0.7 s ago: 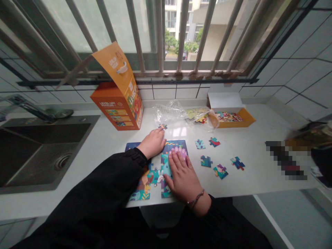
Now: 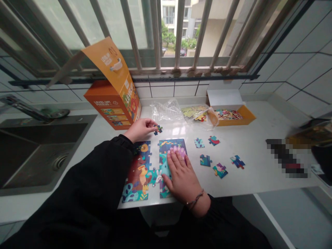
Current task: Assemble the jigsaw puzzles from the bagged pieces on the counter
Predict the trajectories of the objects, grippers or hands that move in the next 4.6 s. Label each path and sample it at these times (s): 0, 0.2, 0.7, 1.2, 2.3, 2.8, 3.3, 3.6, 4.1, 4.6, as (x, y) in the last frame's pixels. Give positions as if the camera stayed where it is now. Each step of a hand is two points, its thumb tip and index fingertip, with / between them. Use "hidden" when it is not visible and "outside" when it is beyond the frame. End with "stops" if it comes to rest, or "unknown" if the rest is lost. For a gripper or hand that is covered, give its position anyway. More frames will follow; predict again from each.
orange and navy puzzle piece: (159, 129) (160, 141) (156, 157) (152, 160) (153, 152) (155, 153) (154, 152) (155, 152) hidden hidden
left hand: (160, 130)/(158, 128) (158, 139)/(157, 136) (155, 155)/(158, 152) (151, 153)/(150, 151) (150, 160)/(153, 157) (153, 162)/(157, 158) (155, 163)/(160, 156) (155, 162)/(160, 157) (157, 162)/(162, 154) (159, 163)/(162, 153)
right hand: (164, 175)/(167, 154) (164, 175)/(167, 155) (168, 173)/(168, 155) (157, 165)/(157, 162) (165, 150)/(158, 151) (165, 154)/(158, 158) (167, 152)/(161, 156) (164, 155)/(163, 159) (165, 157)/(162, 157) (232, 160)/(230, 157)

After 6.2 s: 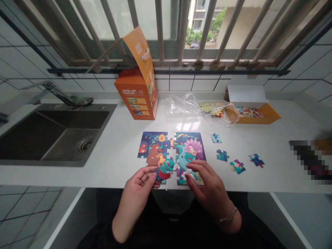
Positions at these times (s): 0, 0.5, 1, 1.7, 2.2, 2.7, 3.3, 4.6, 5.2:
red and teal puzzle piece: (162, 174) (139, 167) (139, 164) (140, 165) (141, 165) hidden hidden hidden (145, 162)
pink flower puzzle piece: (238, 166) (238, 166) (238, 166) (238, 166) (238, 166) (238, 166) (238, 166) (227, 169) (182, 171)
left hand: (157, 173)/(157, 170) (138, 160)/(139, 156) (141, 157)/(140, 155) (142, 157)/(141, 156) (142, 159)/(141, 157) (146, 174)/(147, 168) (154, 184)/(153, 160) (157, 175)/(154, 168) (163, 180)/(161, 173)
right hand: (188, 175)/(186, 167) (197, 166)/(194, 165) (197, 166)/(194, 165) (197, 165)/(195, 165) (196, 166)/(194, 165) (196, 166)/(194, 165) (219, 166)/(217, 162) (228, 170)/(228, 166) (185, 169)/(189, 170)

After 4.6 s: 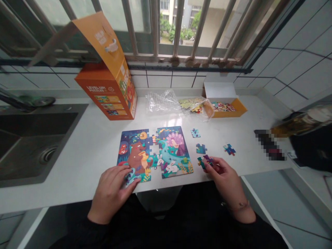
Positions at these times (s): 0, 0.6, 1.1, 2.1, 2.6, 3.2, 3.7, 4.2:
pink flower puzzle piece: (205, 163) (163, 171) (156, 173) (156, 173) (157, 173) hidden hidden hidden
dark blue and maroon puzzle piece: (229, 149) (229, 149) (229, 149) (229, 149) (229, 149) (229, 149) (227, 151) (224, 155)
left hand: (136, 180)/(132, 172) (143, 184)/(140, 176) (150, 186)/(149, 178) (152, 186)/(155, 175) (153, 187)/(157, 174) (159, 191)/(164, 176) stops
right hand: (205, 163)/(206, 160) (165, 168)/(169, 169) (159, 169)/(160, 169) (165, 181)/(159, 172) (163, 181)/(159, 173) (185, 168)/(182, 160) (224, 153)/(229, 149) (221, 152)/(222, 151)

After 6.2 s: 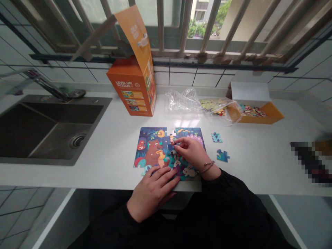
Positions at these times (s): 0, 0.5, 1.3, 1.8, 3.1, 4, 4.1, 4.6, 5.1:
teal and blue puzzle piece: (223, 156) (223, 156) (223, 156) (223, 156) hidden (173, 129) stops
left hand: (174, 190)/(180, 179) (174, 190)/(180, 180) (181, 169)/(176, 147) (181, 171)/(180, 151) (163, 153)/(167, 147) (173, 126)/(174, 127) (172, 126)/(174, 127) (171, 125)/(174, 127) (173, 127)/(175, 127)
right hand: (174, 147)/(173, 145) (174, 148)/(172, 146) (218, 140)/(215, 140) (222, 159)/(225, 153) (204, 160)/(204, 165) stops

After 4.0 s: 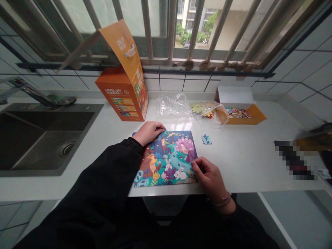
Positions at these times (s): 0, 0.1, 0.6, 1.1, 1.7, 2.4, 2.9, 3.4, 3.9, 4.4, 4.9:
light blue leafy puzzle piece: (206, 140) (206, 140) (206, 140) (206, 140) (206, 140) (206, 140) (206, 140) (208, 140) (199, 149) (144, 181) (128, 182)
left hand: (164, 131)/(166, 131) (163, 131)/(165, 131) (163, 130)/(165, 131) (164, 132)/(166, 132) (164, 131)/(165, 131) (169, 149)/(169, 139) (174, 152)/(169, 134) (174, 195)/(177, 172) (163, 184)/(171, 168) (143, 184)/(140, 182) (128, 181)/(127, 177)
right hand: (192, 164)/(193, 169) (192, 164)/(193, 169) (192, 164)/(193, 169) (192, 164)/(193, 169) (192, 164)/(193, 169) (191, 164)/(193, 170) (195, 157)/(196, 162) (206, 144)/(210, 139) (196, 153)/(204, 151) (148, 197)/(151, 189) (165, 178)/(164, 176)

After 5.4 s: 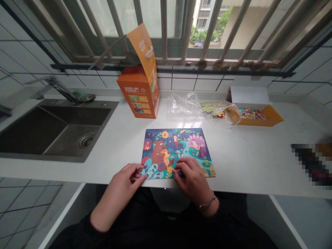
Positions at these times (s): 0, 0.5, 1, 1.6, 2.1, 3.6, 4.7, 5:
forest animal jigsaw puzzle: (176, 152) (176, 152) (176, 152) (178, 149) (178, 147) (187, 124) (185, 112) (186, 109)
empty clear plastic bag: (184, 106) (184, 106) (184, 106) (184, 106) (184, 106) (283, 116) (291, 120) (291, 120)
clear bag of yellow puzzle pieces: (219, 111) (219, 111) (219, 111) (219, 111) (219, 111) (219, 111) (219, 119) (215, 141)
left hand: (146, 175)/(145, 170) (146, 180)/(153, 171) (149, 179)/(150, 163) (165, 167)/(165, 147) (178, 174)/(177, 145) (189, 143)/(186, 124) (187, 128)/(185, 111) (187, 124)/(184, 109)
right hand: (176, 171)/(175, 171) (176, 171)/(176, 172) (176, 172)/(175, 169) (195, 166)/(194, 150) (194, 156)/(192, 144) (290, 136)/(291, 129) (237, 122)/(233, 120) (231, 161)/(227, 159)

